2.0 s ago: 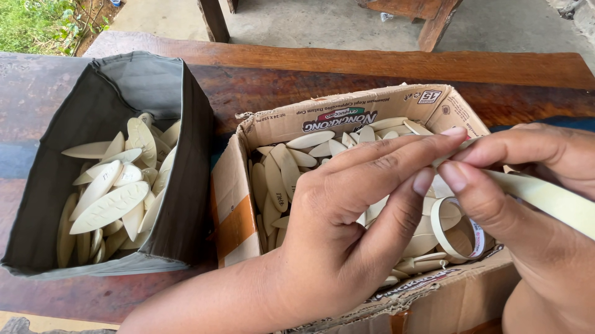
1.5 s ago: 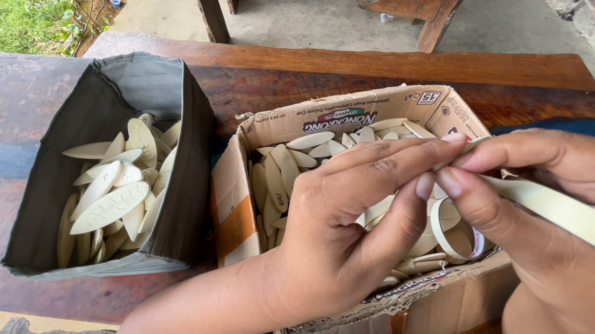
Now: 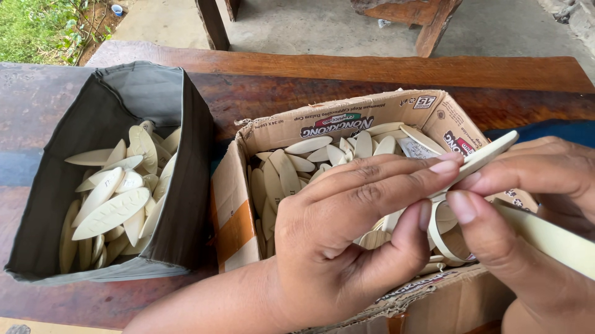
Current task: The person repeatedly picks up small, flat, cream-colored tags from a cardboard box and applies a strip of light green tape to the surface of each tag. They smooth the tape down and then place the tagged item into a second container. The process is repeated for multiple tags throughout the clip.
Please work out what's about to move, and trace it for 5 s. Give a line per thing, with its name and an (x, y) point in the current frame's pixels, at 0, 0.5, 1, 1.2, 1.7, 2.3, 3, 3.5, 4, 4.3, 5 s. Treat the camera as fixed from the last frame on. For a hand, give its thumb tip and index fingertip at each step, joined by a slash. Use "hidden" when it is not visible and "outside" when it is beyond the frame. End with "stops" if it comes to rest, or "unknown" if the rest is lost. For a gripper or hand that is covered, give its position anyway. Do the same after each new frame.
light green tape roll: (553, 239) (552, 237) (553, 250) (550, 252) (549, 250) (551, 234) (554, 234) (553, 236) (544, 246) (558, 234) (556, 230)
left hand: (427, 199)/(448, 170) (422, 207)/(451, 172) (428, 208)/(435, 183) (430, 210)/(440, 186) (432, 213)/(439, 192) (434, 200)/(431, 196) (438, 218)/(433, 207) (434, 211)/(432, 206) (425, 205)/(400, 202) (429, 214)/(403, 210) (433, 220)/(416, 223)
right hand: (461, 197)/(475, 182) (461, 194)/(475, 178) (451, 202)/(464, 186) (457, 203)/(476, 187) (458, 202)/(477, 188) (457, 235)/(459, 188) (470, 204)/(479, 194) (472, 194)/(500, 171) (448, 208)/(491, 146) (471, 207)/(475, 185) (481, 197)/(493, 184)

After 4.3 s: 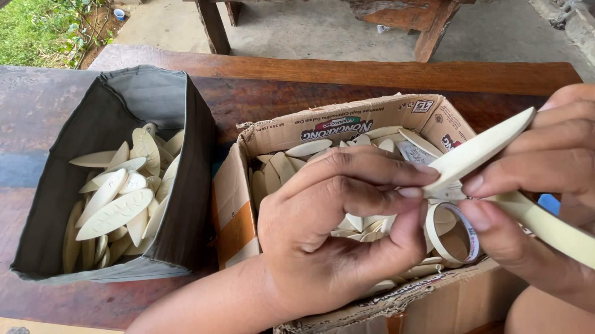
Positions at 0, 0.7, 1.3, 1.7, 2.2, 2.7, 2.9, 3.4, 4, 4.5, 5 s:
cream oval tag: (458, 164) (462, 168) (450, 171) (399, 181) (446, 161) (446, 173) (447, 172) (444, 177) (439, 183) (435, 177) (444, 168)
light green tape roll: (553, 232) (551, 228) (546, 220) (539, 233) (556, 222) (556, 223) (555, 223) (555, 230) (548, 231) (548, 247) (559, 223)
left hand: (429, 211)/(404, 207) (433, 217)/(417, 219) (425, 210)/(405, 211) (412, 183)/(419, 165) (416, 184)/(415, 176) (424, 194)/(420, 186) (425, 197)/(421, 192) (424, 198)/(420, 185) (425, 204)/(415, 190) (419, 192)/(413, 186) (413, 195)/(409, 186)
right hand: (469, 207)/(473, 185) (478, 197)/(491, 184) (476, 187)/(504, 124) (433, 185)/(461, 129) (466, 181)/(486, 159) (477, 175)/(492, 171) (477, 174)/(492, 170) (480, 183)/(496, 176) (471, 181)/(491, 173) (447, 212)/(463, 181) (460, 187)/(488, 182)

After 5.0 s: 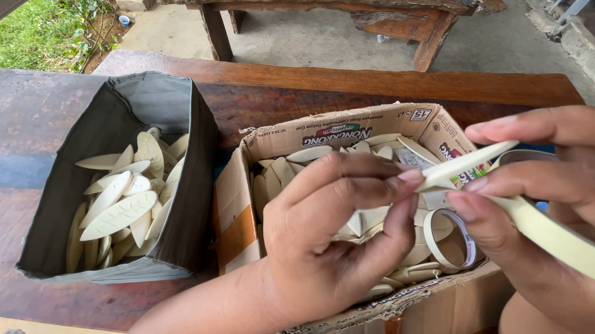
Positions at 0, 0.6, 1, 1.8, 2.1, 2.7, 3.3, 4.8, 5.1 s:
cream oval tag: (441, 173) (452, 176) (418, 186) (420, 187) (420, 187) (412, 181) (405, 176) (426, 197) (423, 194)
light green tape roll: (550, 226) (552, 233) (536, 248) (549, 237) (548, 239) (539, 243) (531, 239) (546, 241) (551, 254)
left hand: (411, 198)/(408, 188) (418, 201)/(415, 195) (411, 209)/(395, 191) (415, 209)/(379, 204) (411, 211)/(383, 207) (403, 205)/(385, 196) (395, 195)/(381, 190) (415, 207)/(406, 198) (413, 208)/(404, 202)
right hand: (457, 191)/(483, 187) (475, 187)/(491, 183) (434, 186)/(470, 185) (452, 193)/(467, 181) (452, 186)/(472, 178) (434, 184)/(453, 178) (433, 171)/(447, 166) (456, 219)/(491, 176) (449, 209)/(462, 197)

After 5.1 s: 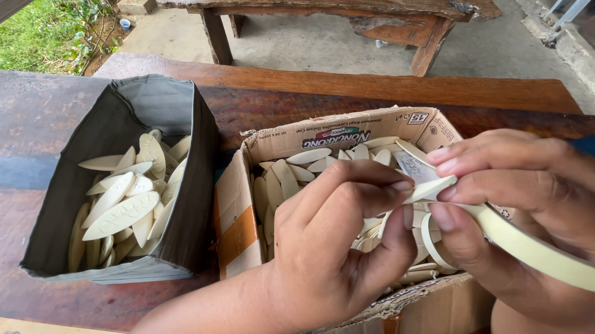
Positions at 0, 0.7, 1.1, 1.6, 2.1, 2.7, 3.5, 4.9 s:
cream oval tag: (416, 193) (421, 197) (413, 198) (399, 210) (386, 205) (404, 196) (409, 203) (370, 201)
light green tape roll: (537, 250) (533, 246) (528, 243) (531, 251) (527, 257) (536, 250) (538, 252) (520, 233)
left hand: (406, 206)/(397, 200) (407, 210)/(400, 203) (419, 206)/(397, 198) (417, 212)/(390, 210) (410, 211)/(401, 199) (413, 205)/(404, 194) (419, 213)/(408, 205) (398, 202)/(390, 194)
right hand: (442, 208)/(454, 196) (447, 205)/(461, 199) (441, 201)/(439, 179) (444, 207)/(463, 192) (436, 210)/(469, 174) (449, 197)/(458, 193) (453, 202)/(473, 196) (421, 185)/(420, 187)

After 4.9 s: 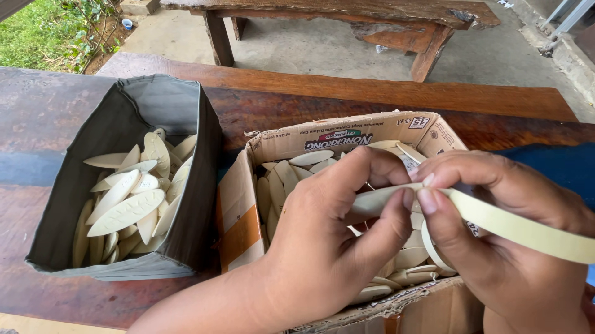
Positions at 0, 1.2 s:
cream oval tag: (379, 199) (363, 199)
left hand: (408, 200)/(400, 192) (404, 190)/(383, 203)

